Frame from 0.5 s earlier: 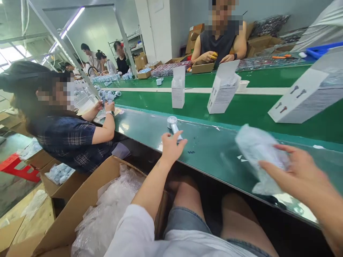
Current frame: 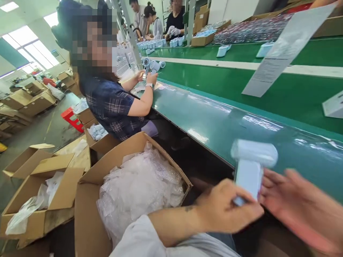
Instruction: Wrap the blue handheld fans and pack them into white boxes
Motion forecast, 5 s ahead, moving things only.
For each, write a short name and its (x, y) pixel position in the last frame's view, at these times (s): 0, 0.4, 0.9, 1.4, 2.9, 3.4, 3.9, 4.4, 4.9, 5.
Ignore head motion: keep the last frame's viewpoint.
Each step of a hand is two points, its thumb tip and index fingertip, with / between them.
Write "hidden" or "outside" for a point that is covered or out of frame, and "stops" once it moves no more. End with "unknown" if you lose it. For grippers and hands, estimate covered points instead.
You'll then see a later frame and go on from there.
light blue handheld fan: (251, 168) (192, 205) (194, 206) (187, 212) (278, 239) hidden hidden hidden hidden hidden
clear bubble wrap bag: hidden hidden hidden (167, 189) (287, 245) hidden hidden hidden hidden hidden
left hand: (258, 205)/(252, 195) (151, 162)/(150, 165) (145, 172)/(143, 171) (165, 190)/(164, 194) (275, 234)/(243, 220) unknown

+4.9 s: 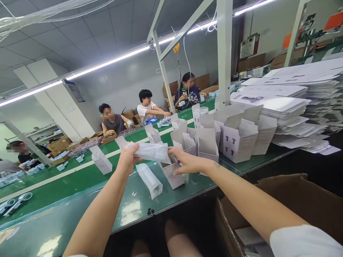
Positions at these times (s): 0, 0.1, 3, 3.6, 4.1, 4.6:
light blue handheld fan: (149, 180) (149, 180) (149, 180) (118, 166) (142, 173) (138, 181)
clear bubble wrap bag: (149, 180) (149, 180) (149, 180) (118, 166) (141, 172) (138, 179)
white product box: (173, 173) (172, 175) (84, 170) stops
white product box: (186, 146) (186, 146) hidden (154, 178) (146, 186) (139, 182)
left hand: (140, 144)/(137, 145) (139, 143)/(137, 145) (105, 166)/(107, 160) (110, 164)/(107, 158) (137, 161)/(132, 159) (150, 197)/(139, 184)

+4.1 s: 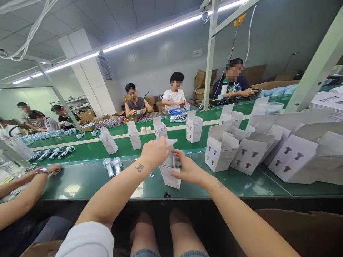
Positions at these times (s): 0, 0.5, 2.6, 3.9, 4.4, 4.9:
light blue handheld fan: (169, 158) (164, 164) hidden hidden hidden hidden
light blue handheld fan: (117, 166) (117, 166) (100, 208) (98, 250) outside outside
clear bubble wrap bag: (169, 157) (164, 163) hidden hidden hidden hidden
white product box: (171, 171) (165, 166) hidden hidden hidden hidden
left hand: (167, 146)/(161, 143) (175, 183)/(164, 167) outside unknown
right hand: (173, 175)/(171, 153) (167, 174)/(167, 156) (109, 203)/(105, 203) (104, 242)/(100, 246) (101, 256)/outside outside

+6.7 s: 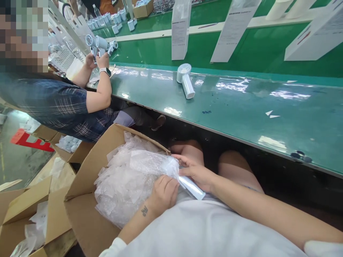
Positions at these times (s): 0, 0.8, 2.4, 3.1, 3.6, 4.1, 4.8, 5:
light blue handheld fan: (183, 180) (186, 178) hidden hidden hidden hidden outside outside
light blue handheld fan: (186, 81) (186, 81) (186, 81) (171, 164) (177, 181) (176, 176) (181, 175) (176, 175)
clear bubble wrap bag: (154, 163) (171, 161) hidden hidden outside stops
clear bubble wrap bag: hidden hidden hidden hidden (159, 164) (156, 161) (153, 157) (154, 160)
left hand: (174, 182)/(178, 182) (176, 185)/(179, 186) (142, 153)/(141, 156) (162, 161)/(159, 159) (166, 163)/(159, 162) (160, 163)/(158, 165) (154, 174)/(161, 168) (152, 171)/(154, 166)
right hand: (176, 172)/(173, 157) (192, 172)/(192, 175) (192, 87)/(212, 72) (175, 162)/(168, 163) (181, 185)/(168, 169) (176, 178)/(169, 171) (179, 174)/(172, 166) (175, 175)/(171, 166)

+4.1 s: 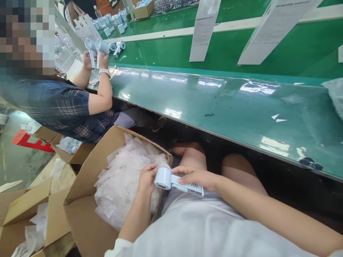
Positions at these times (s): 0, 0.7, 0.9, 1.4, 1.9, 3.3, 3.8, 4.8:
left hand: (161, 167)/(158, 169) (155, 179)/(161, 173) (152, 176)/(155, 171) (156, 181)/(159, 178) (170, 175)/(172, 176) unknown
right hand: (178, 184)/(170, 176) (180, 181)/(173, 171) (176, 181)/(172, 171) (172, 182)/(169, 167) (173, 177)/(170, 172) unknown

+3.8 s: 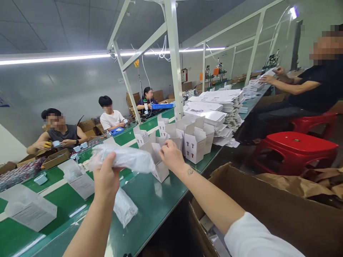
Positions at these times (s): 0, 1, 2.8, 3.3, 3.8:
light blue handheld fan: (123, 158) (157, 151) hidden hidden hidden
clear bubble wrap bag: (123, 158) (157, 151) hidden hidden hidden
white product box: (158, 164) (163, 172) outside outside outside
left hand: (116, 151)/(112, 151) (153, 147)/(152, 139) outside outside (125, 213)/(138, 204)
right hand: (160, 151)/(160, 153) (161, 167)/(166, 159) unknown

